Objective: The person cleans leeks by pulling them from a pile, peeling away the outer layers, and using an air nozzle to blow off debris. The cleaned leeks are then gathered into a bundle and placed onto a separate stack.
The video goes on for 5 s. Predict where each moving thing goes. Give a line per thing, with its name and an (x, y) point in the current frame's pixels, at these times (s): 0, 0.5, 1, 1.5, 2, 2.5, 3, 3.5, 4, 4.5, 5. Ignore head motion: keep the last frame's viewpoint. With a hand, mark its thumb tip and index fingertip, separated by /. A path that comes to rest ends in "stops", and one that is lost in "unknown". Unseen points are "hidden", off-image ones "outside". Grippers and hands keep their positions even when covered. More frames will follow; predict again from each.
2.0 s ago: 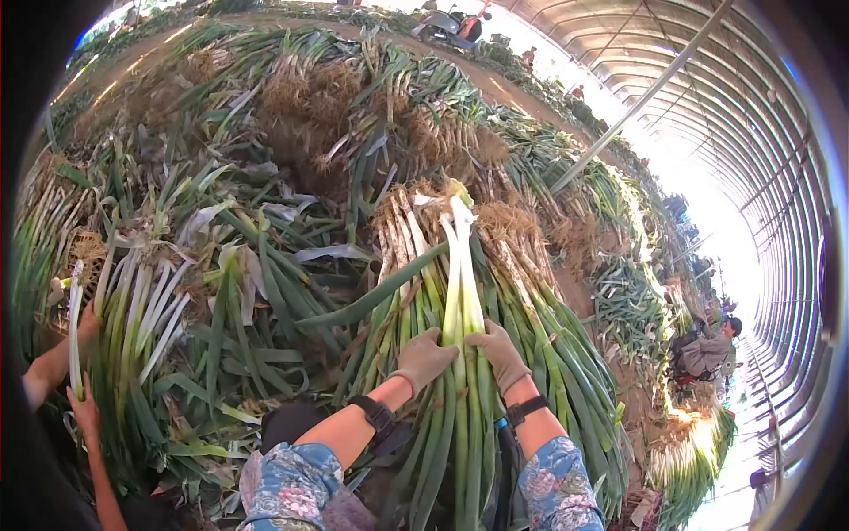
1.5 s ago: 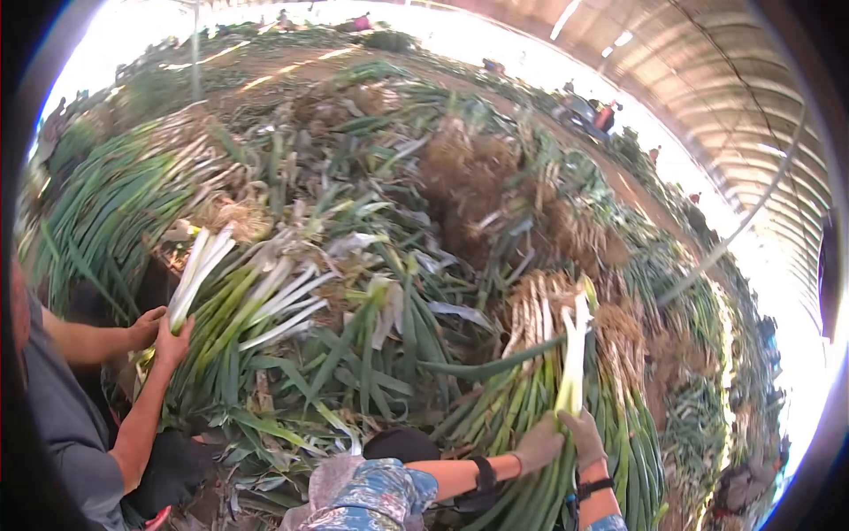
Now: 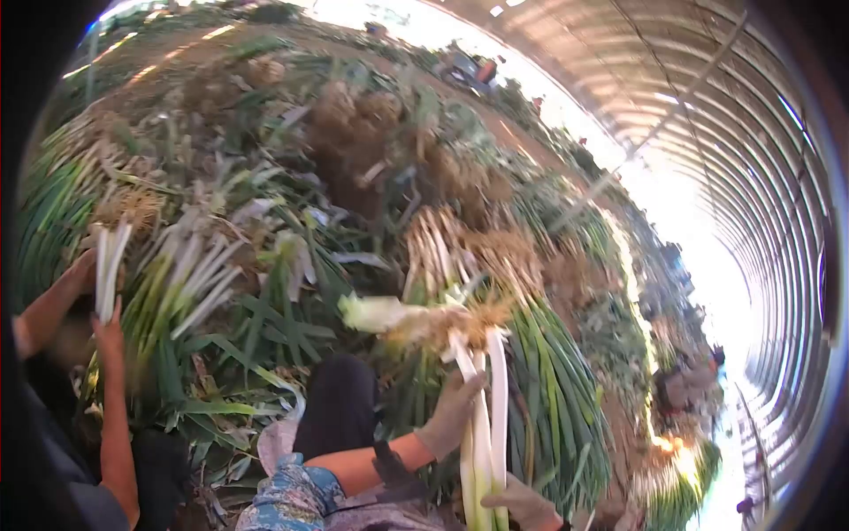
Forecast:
bunch of peeled leeks: (484, 458) (480, 434) (477, 413) (488, 409) (489, 398) (476, 411) (497, 415) (485, 421) (481, 420) (473, 391) (486, 413)

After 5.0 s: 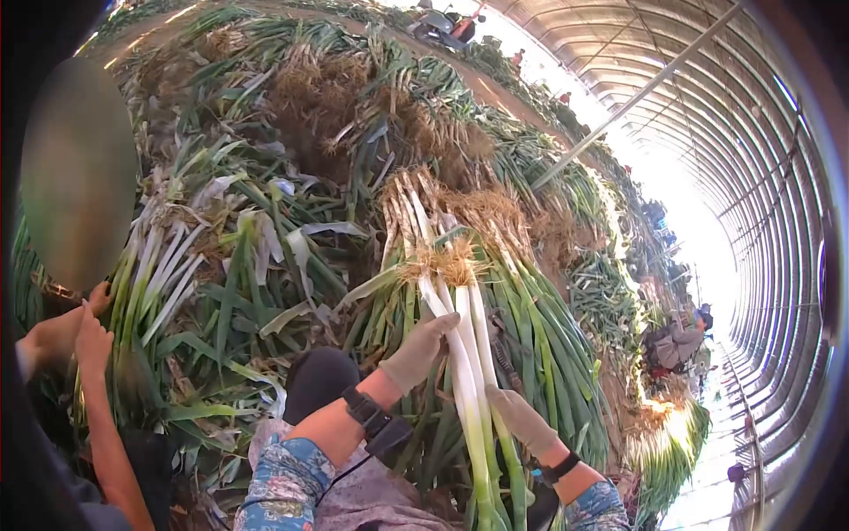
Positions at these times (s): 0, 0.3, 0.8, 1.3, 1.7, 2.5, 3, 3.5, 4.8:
bunch of peeled leeks: (480, 405) (473, 407) (481, 404) (481, 373) (495, 352) (726, 460) outside outside (559, 530)
left hand: (452, 313)/(461, 314) (454, 308)/(452, 299) (461, 310)/(462, 300) (457, 296)/(447, 287) (431, 283)/(426, 295) (423, 325)/(422, 330) (433, 342)/(431, 341) (445, 359)/(445, 360) (481, 424)/(483, 424)
right hand: (489, 390)/(485, 400) (473, 406)/(481, 404) (479, 380)/(479, 372) (454, 386)/(451, 379) (459, 390)/(451, 383) (778, 412)/(772, 414) unknown

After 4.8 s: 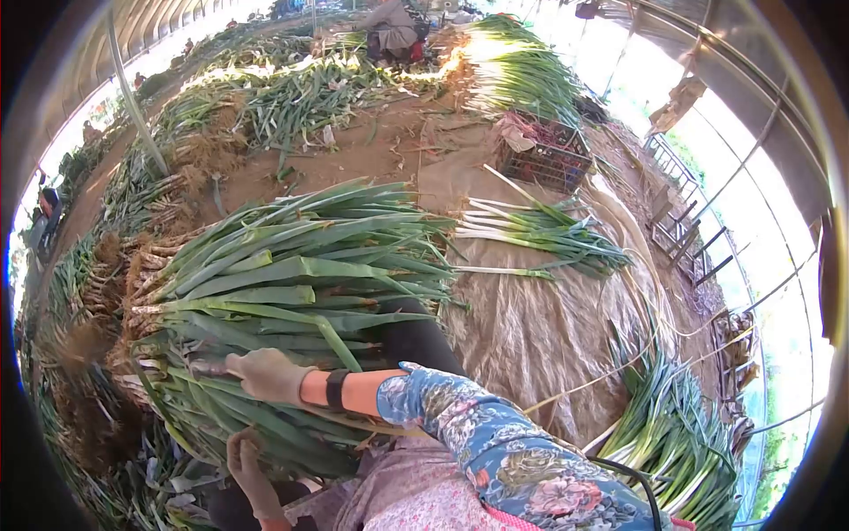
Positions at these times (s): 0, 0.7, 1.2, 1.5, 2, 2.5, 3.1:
air nozzle with hose: (206, 368) (204, 356) (175, 359) (164, 328) (215, 368) (253, 349) (349, 312)
loose leek outer leaf: (166, 409) (166, 409) (166, 409) (166, 409) (171, 410) (78, 438) hidden
left hand: (247, 444)/(251, 436) (255, 415)/(239, 400) (191, 402)/(189, 388) (180, 399)/(175, 392) (184, 430)/(179, 432) (77, 440)/(79, 433) (196, 417)/(193, 408)
right hand: (243, 379)/(235, 367) (267, 407)/(250, 397) (196, 406)/(193, 392) (178, 386)/(178, 378) (233, 413)/(233, 406) (258, 395)/(246, 389) (363, 339)/(353, 361)

